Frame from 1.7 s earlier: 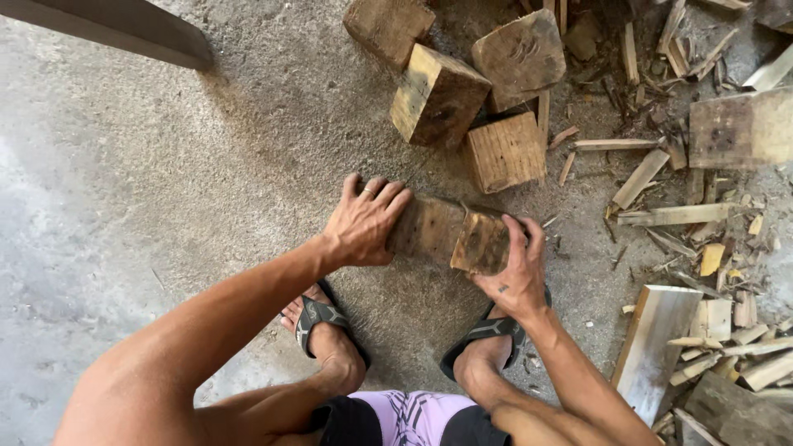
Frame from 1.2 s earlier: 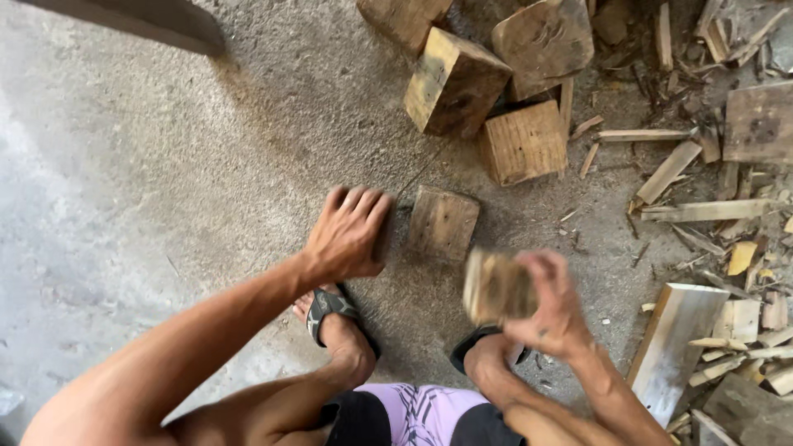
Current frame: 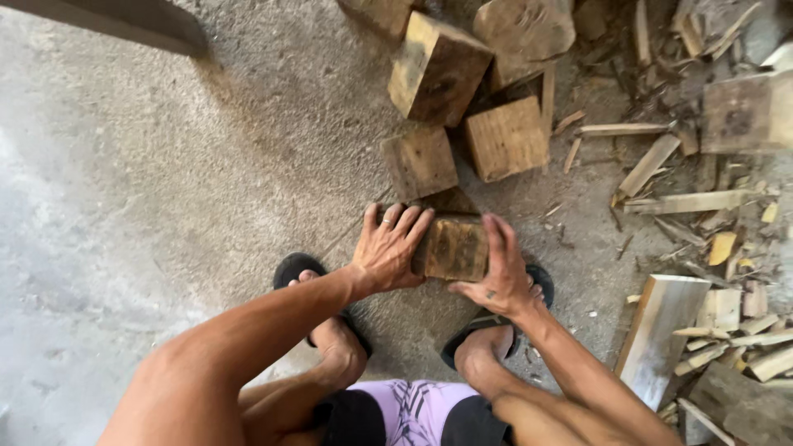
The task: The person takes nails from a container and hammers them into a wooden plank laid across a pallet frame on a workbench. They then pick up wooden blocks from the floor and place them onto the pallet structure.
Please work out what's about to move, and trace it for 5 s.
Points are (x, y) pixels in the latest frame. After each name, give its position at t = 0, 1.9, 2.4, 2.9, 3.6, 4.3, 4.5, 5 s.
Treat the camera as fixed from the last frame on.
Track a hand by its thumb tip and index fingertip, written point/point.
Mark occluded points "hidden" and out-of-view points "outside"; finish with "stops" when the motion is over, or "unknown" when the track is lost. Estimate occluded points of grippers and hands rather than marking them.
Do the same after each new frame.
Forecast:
dark grey wooden block: (399, 245) (352, 237) hidden hidden (361, 235) (363, 232) (363, 231) (360, 237)
orange wooden block with black stains: (456, 248) (420, 240) stops
light tan wooden block: (507, 140) (469, 245) (626, 22) stops
wooden block with yellow patch: (437, 69) (437, 69) (437, 69) (437, 69) (437, 69) (437, 69) (437, 69) (445, 54)
olive-brown rough wooden block: hidden hidden outside outside (541, 231) (475, 248) (510, 180) (510, 154)
left hand: (422, 280)/(428, 208) (381, 282)/(392, 212) unknown
right hand: (452, 289)/(488, 217) (468, 286)/(479, 215) outside outside (556, 239)/(584, 202) (482, 283)/(492, 213) (515, 223)/(536, 150) (499, 182)/(525, 113)

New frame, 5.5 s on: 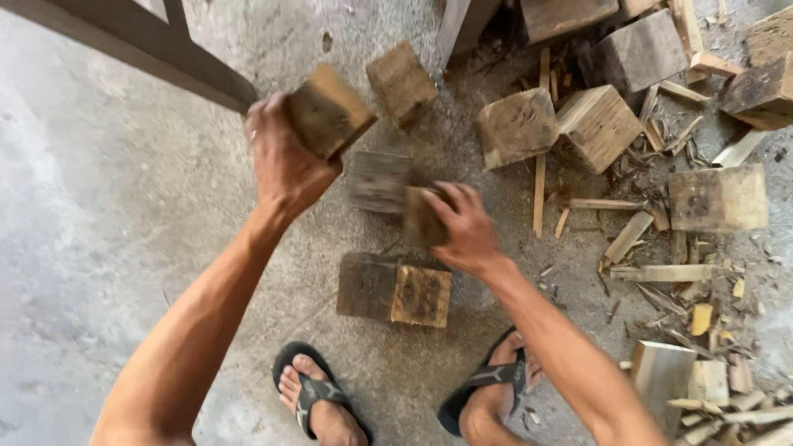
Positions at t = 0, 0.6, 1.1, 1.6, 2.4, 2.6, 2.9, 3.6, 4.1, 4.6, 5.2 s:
grey-brown wooden block with nail holes: (378, 182) (339, 164) stops
light tan wooden block: (597, 126) (597, 126) (597, 126) (597, 126) (597, 126) (597, 126) (597, 126) (597, 126) (623, 159) (640, 176) (640, 176)
wooden block with yellow patch: (330, 111) (436, 215) (427, 210) (422, 204) (424, 204) (428, 207) (424, 193) (411, 193) stops
olive-brown rough wooden block: (428, 217) (494, 228) (484, 220) (483, 218) (476, 222) (477, 220) (472, 205) (470, 213) stops
pale purplish-grey wooden block: (639, 52) (639, 52) (639, 52) (639, 52) (639, 52) (639, 52) (639, 52) (639, 52) (639, 52) (639, 52) (521, 236)
left hand: (345, 152)/(297, 87) (405, 234)/(429, 178) (407, 241)/(416, 159) (426, 252)/(393, 167) (399, 241)/(410, 153) (406, 240)/(424, 152) (409, 226)/(416, 136) (446, 252)/(467, 175) (445, 251)/(467, 174) (443, 251)/(462, 173) (445, 251)/(460, 174)
right hand: (429, 245)/(428, 188) (490, 263)/(505, 203) (472, 260)/(515, 181) (466, 253)/(514, 194) (461, 268)/(516, 195) (461, 256)/(507, 191) (466, 240)/(505, 174) (567, 225)/(616, 178) (585, 205)/(665, 139) (587, 97)/(704, 17) (527, 273)/(544, 206)

